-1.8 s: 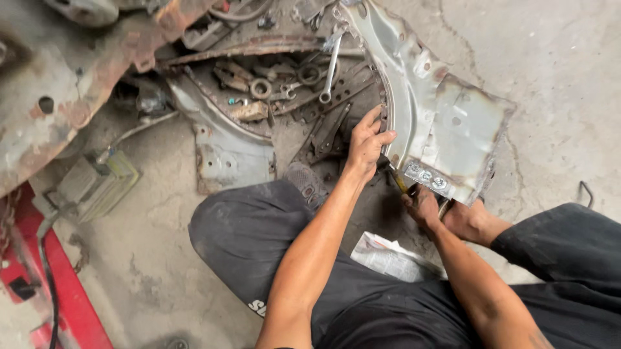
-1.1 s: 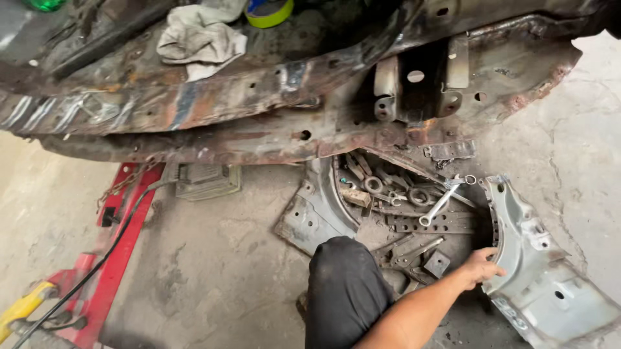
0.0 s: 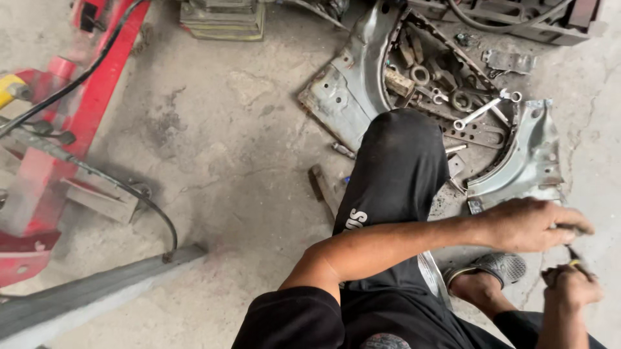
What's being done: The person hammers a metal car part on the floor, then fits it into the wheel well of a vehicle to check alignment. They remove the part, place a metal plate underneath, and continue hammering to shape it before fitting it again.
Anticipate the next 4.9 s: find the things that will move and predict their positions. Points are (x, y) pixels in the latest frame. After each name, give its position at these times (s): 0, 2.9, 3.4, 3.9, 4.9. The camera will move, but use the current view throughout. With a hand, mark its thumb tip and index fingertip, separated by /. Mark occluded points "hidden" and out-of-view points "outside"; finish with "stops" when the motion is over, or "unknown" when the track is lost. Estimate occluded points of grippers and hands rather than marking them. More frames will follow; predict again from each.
yellow-handled pick hammer: (576, 260) hidden hidden outside (554, 290)
large steel ball-peen hammer: (325, 192) hidden hidden (612, 117) (577, 334)

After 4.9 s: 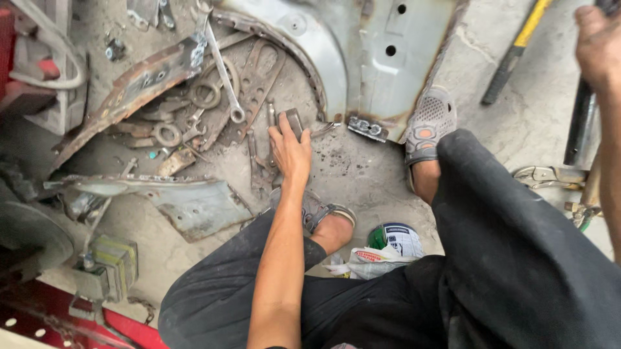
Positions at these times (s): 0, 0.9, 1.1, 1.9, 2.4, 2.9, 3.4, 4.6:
curved gray sheet-metal car panel: (369, 48) (448, 9) outside outside outside outside (324, 7) outside
large steel ball-peen hammer: (585, 97) hidden hidden outside stops
small steel block with a hole: (293, 123) (355, 91) (377, 52) (370, 72) (388, 10) (398, 46) (405, 74) hidden
left hand: (307, 130)/(279, 110) (366, 101)/(350, 91) (376, 36)/(359, 25) (192, 26)/(190, 25) (219, 22)/(212, 34) (303, 22)/(295, 30) (285, 29)/(273, 40) (276, 19)/(272, 29)

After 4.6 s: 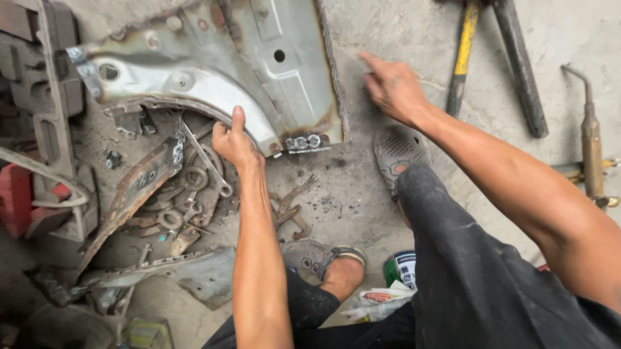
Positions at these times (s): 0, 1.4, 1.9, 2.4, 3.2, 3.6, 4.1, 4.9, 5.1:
curved gray sheet-metal car panel: (238, 73) (314, 60) (317, 56) (319, 55) (297, 38) (290, 42) (279, 51) (271, 75) (283, 68)
large steel ball-peen hammer: (518, 53) (468, 75) (367, 113) (374, 126) (497, 61) (546, 62) (526, 63) (525, 58) (525, 58)
left hand: (235, 102)/(234, 110) (296, 82)/(287, 93) (299, 78)/(292, 92) (300, 77)/(290, 91) (294, 75)/(281, 89) (283, 69)/(274, 71) (264, 86)/(265, 93) (244, 98)/(243, 104) (256, 87)/(252, 95)
right hand: (365, 73)/(355, 46) (486, 112)/(492, 112) (417, 126)/(421, 102) (423, 138)/(420, 107) (493, 90)/(503, 84) (535, 83)/(561, 60) (479, 80)/(498, 51) (448, 101)/(466, 70) (444, 97)/(464, 61)

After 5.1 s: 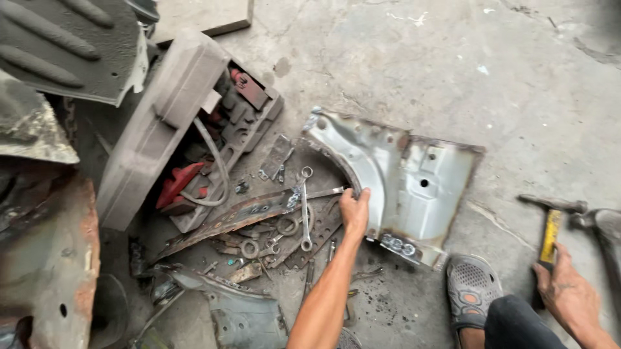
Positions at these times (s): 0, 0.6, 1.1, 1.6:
curved gray sheet-metal car panel: (398, 184) (414, 155) (440, 88) (440, 88)
left hand: (367, 189)/(361, 193) (377, 139)/(371, 146) (410, 172)/(402, 143) (338, 163)/(351, 151)
right hand: (531, 262)/(557, 239) (548, 271)/(574, 247) (515, 145)/(528, 118) (496, 145)/(529, 114)

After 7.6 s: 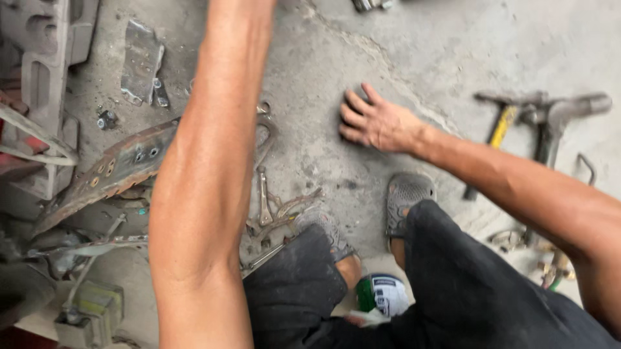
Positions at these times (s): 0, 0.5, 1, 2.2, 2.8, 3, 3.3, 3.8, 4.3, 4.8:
curved gray sheet-metal car panel: (372, 5) (448, 9) (528, 12) (453, 46) (416, 36) (389, 25) (376, 9) outside (355, 12) (278, 72)
small steel block with a hole: (351, 121) (497, 60) hidden hidden hidden hidden (494, 79) (487, 108) (462, 140) (456, 150)
large flat rectangular metal plate: hidden outside (273, 71) (430, 147) stops

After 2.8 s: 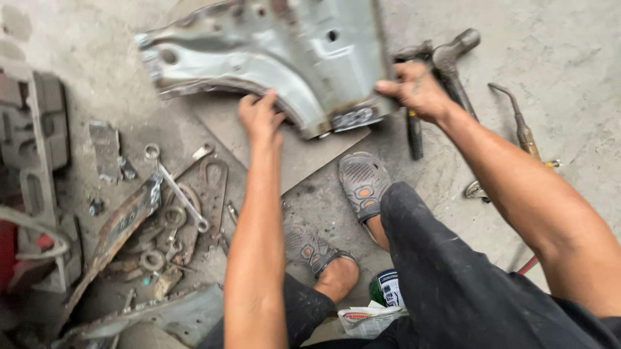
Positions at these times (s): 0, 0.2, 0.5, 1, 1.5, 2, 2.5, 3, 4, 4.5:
curved gray sheet-metal car panel: (296, 53) (277, 54) (257, 48) (254, 42) (249, 56) (216, 123) (272, 80) (267, 91) (280, 89) (306, 104)
large steel ball-peen hammer: (458, 92) (458, 92) (458, 92) (458, 92) (458, 92) (458, 92) (458, 92) (458, 92) (447, 101) (438, 105)
small steel block with a hole: hidden hidden (361, 57) (372, 81) (376, 115) (372, 124) (392, 127) (403, 116) stops
left hand: (273, 79)/(264, 79) (242, 75)/(232, 70) (225, 57)/(208, 49) (242, 57)/(233, 61) (222, 79)/(213, 80) (213, 147)/(194, 148) (242, 104)/(225, 106) (239, 114)/(214, 110) (241, 103)/(205, 96) (251, 103)/(246, 111)
right hand: (373, 78)/(379, 83) (368, 45)/(364, 29) (352, 66)/(350, 12) (361, 81)/(368, 64) (378, 134)/(372, 99) (362, 123)/(361, 96) (383, 105)/(384, 86) (461, 115)/(479, 86) (469, 111)/(481, 106) (467, 118)/(480, 107)

